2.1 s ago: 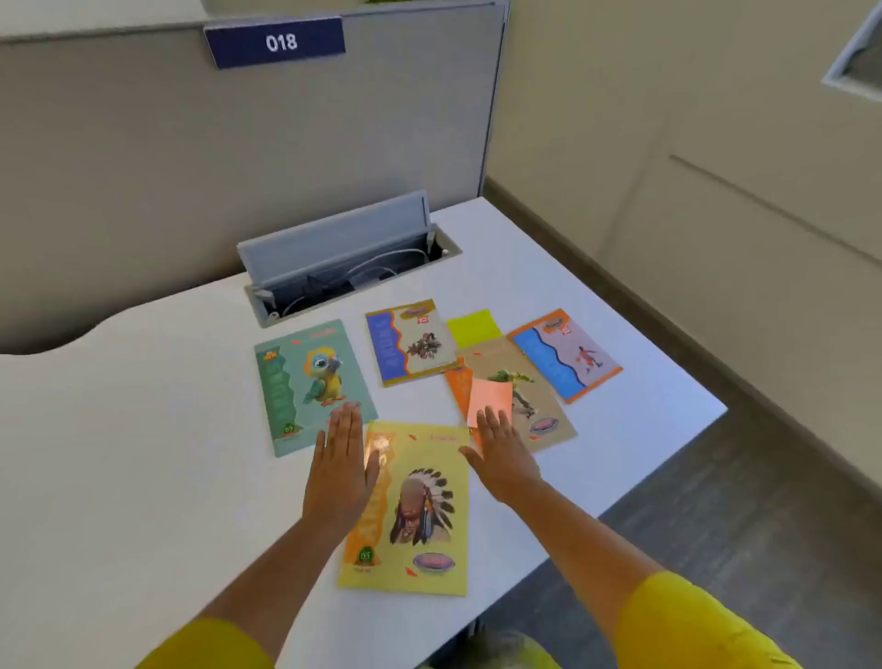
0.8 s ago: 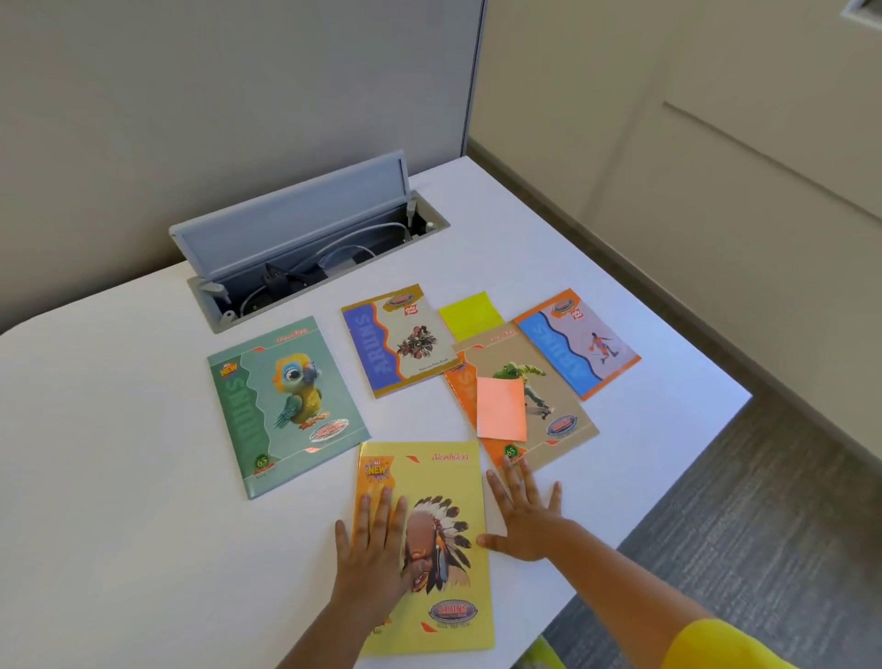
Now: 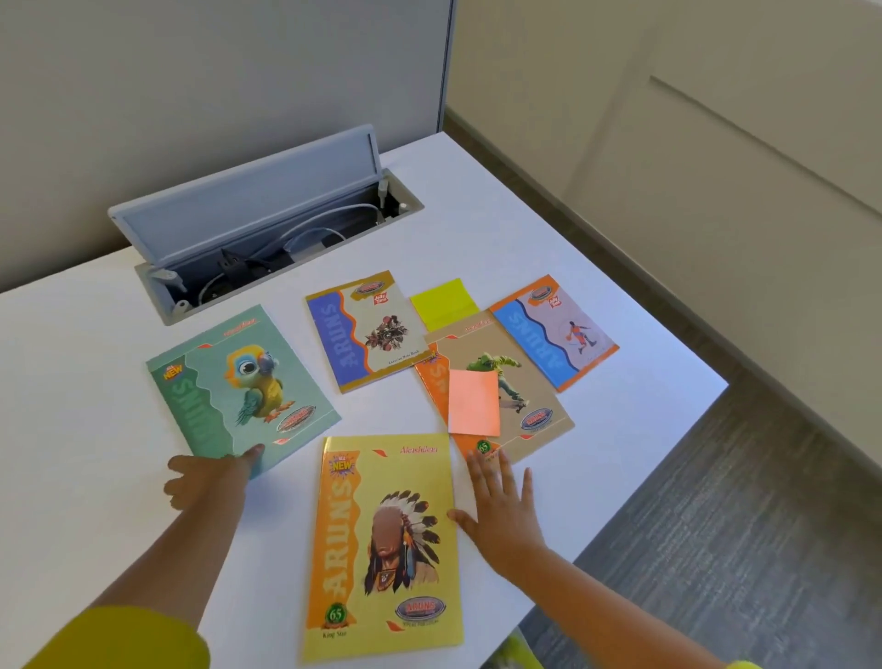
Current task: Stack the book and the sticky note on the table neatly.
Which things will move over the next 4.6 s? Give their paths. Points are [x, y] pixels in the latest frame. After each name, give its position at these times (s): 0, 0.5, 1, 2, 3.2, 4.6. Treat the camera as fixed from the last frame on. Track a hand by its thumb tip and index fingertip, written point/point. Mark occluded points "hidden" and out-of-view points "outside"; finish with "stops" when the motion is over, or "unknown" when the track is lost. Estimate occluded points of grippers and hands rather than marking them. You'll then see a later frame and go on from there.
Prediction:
green parrot notebook: [243, 390] [253, 416] [342, 464] [379, 531] [378, 425] hidden
tan skateboarder notebook: [499, 385] [501, 379] [412, 513] [376, 549] [401, 546] [333, 483]
pink sticky note pad: [473, 401] [476, 396] [446, 377] stops
left hand: [261, 448]/[186, 476] [239, 467]/[228, 457] [356, 541]/[361, 537] [309, 573]/[305, 520] [350, 561]/[345, 544] [287, 503]/[281, 496]
right hand: [448, 506]/[477, 449] [494, 456]/[489, 400] outside/[384, 641] [449, 532]/[424, 512] [455, 536]/[458, 530] [418, 464]/[420, 449]

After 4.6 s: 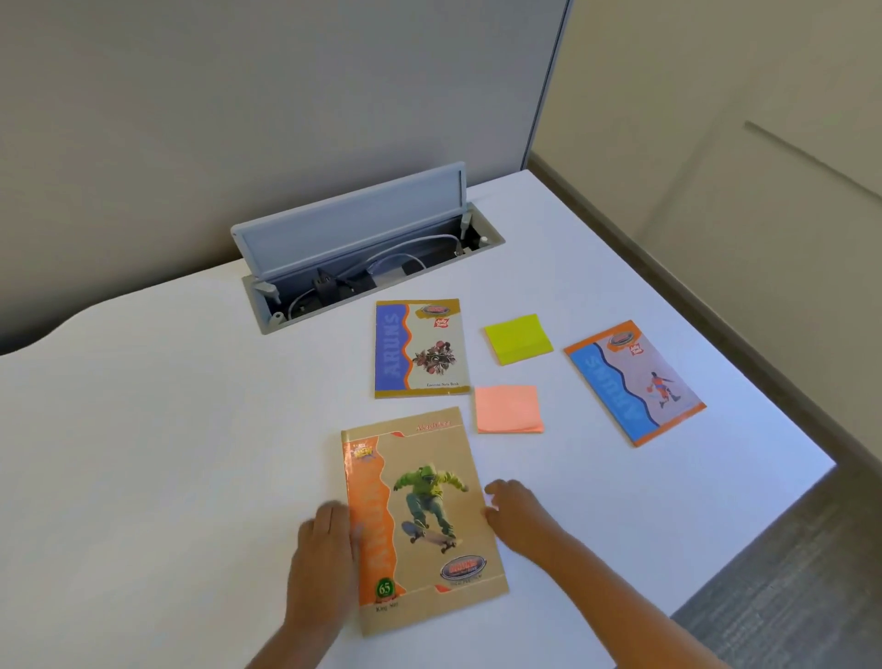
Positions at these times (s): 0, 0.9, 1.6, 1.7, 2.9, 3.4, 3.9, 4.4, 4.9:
tan skateboarder notebook: [422, 516] [403, 453] [403, 453] [403, 453] [403, 453] [403, 453] [403, 453] [398, 441] [406, 471]
small purple and cream notebook: [420, 348] [414, 341] [417, 535] [415, 534] [422, 528] [369, 513] [367, 505] [362, 511] [363, 557]
small blue and orange basketball notebook: [634, 382] [634, 382] [634, 382] [634, 382] [566, 395] [427, 545] [435, 541] [428, 523] [436, 562]
left hand: [358, 523]/[351, 514] [367, 371]/[371, 369] [375, 606]/[349, 578] [372, 606]/[349, 573] [359, 570]/[360, 551] [361, 568]/[364, 565] [379, 566]/[351, 533] [365, 529]/[361, 544] [373, 560]/[367, 570]
right hand: [486, 502]/[486, 486] [445, 350]/[448, 352] [462, 557]/[487, 516] [465, 556]/[496, 519] [589, 447]/[587, 400] [427, 536]/[440, 489] [397, 657]/[381, 561] [471, 496]/[495, 471] [469, 524]/[474, 539]

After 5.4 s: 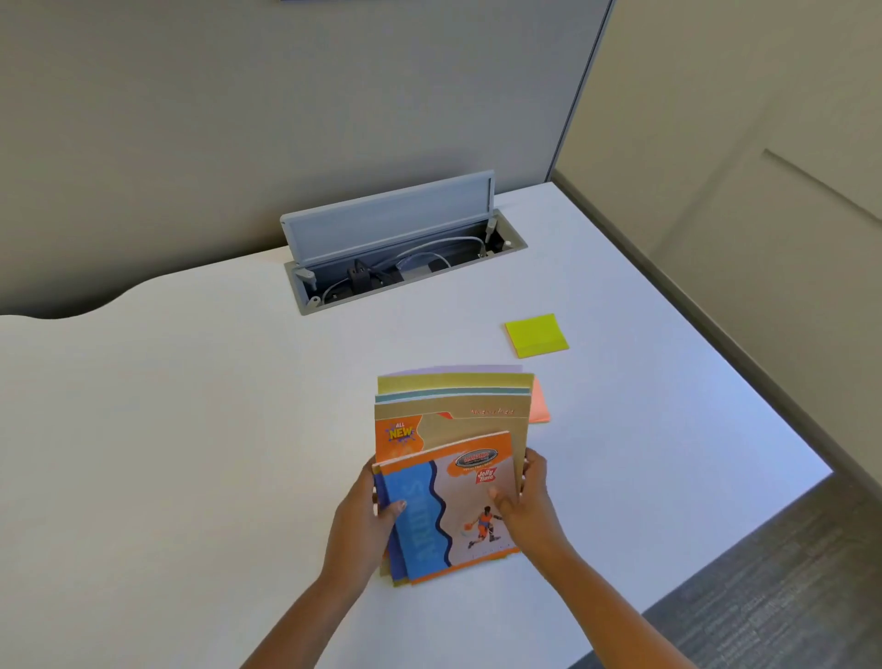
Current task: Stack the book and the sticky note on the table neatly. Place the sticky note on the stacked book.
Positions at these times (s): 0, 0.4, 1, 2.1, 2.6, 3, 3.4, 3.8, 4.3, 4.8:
yellow notebook with headdress portrait: [455, 382] [464, 434] hidden hidden hidden hidden hidden hidden hidden hidden
tan skateboarder notebook: [453, 425] [462, 459] [428, 390] [410, 394] stops
small purple and cream notebook: [387, 517] [381, 492] [371, 458] hidden hidden hidden hidden hidden hidden hidden
small blue and orange basketball notebook: [452, 506] [455, 493] [441, 474] [432, 475] stops
pink sticky note pad: [537, 404] [537, 404] [537, 404] [502, 395] [505, 418] [475, 438] [435, 468] stops
yellow sticky note pad: [536, 335] [536, 335] [536, 335] [536, 335] [536, 335] [536, 335] [536, 335] [529, 352] [514, 408] [511, 427]
left hand: [404, 493]/[386, 456] [399, 495]/[397, 465] [402, 473]/[397, 451] [390, 500]/[370, 496] [382, 500]/[370, 494] [380, 502]/[363, 489] [413, 498]/[386, 460] [420, 486]/[366, 458] [367, 518]/[341, 493] [461, 597]/[422, 524]
right hand: [494, 487]/[507, 453] [499, 490]/[508, 465] [485, 485]/[487, 470] [501, 417]/[534, 396] [504, 422]/[523, 402] [478, 434]/[485, 435] [499, 381]/[514, 359] [485, 386]/[508, 360] [509, 431]/[528, 378] [529, 412]/[529, 397]

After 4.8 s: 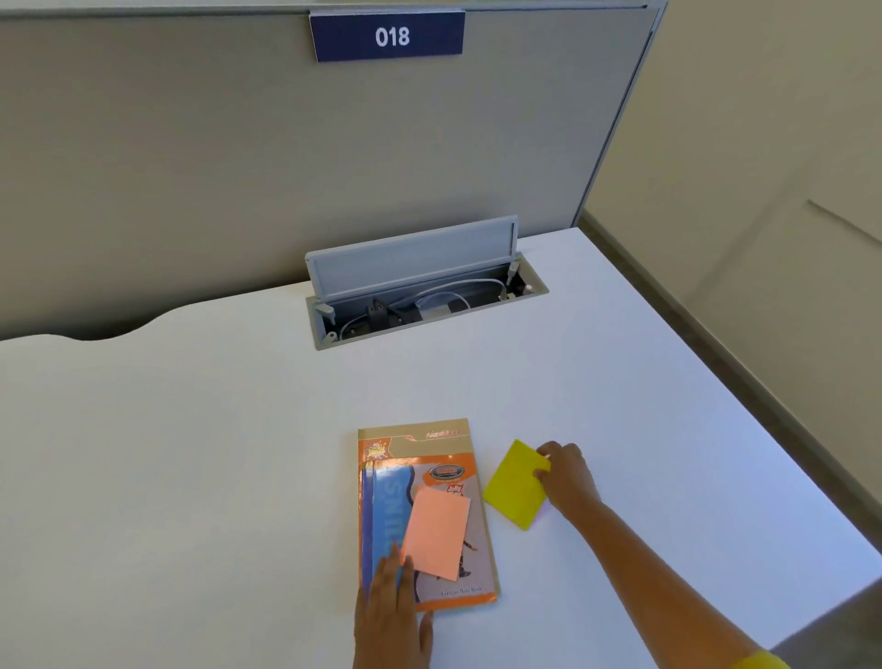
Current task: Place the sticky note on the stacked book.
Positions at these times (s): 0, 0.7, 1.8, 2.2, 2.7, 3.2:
tan skateboarder notebook: [415, 441] [415, 441] [417, 441] [404, 426] [375, 369] [376, 384]
small blue and orange basketball notebook: [433, 531] [433, 531] [432, 534] [425, 521] [393, 447] [390, 456]
yellow sticky note pad: [520, 484] [442, 532] [437, 531] [436, 517] [401, 446] [396, 454]
left hand: outside/[415, 587] [422, 572]/[400, 532] [353, 532]/[358, 556] [355, 516]/[366, 540] [337, 442]/[340, 466] [360, 473]/[330, 480]
right hand: [540, 471]/[541, 453] [449, 548]/[469, 510] [469, 511]/[486, 542] [474, 494]/[483, 520] [433, 433]/[444, 433] [433, 449]/[453, 442]

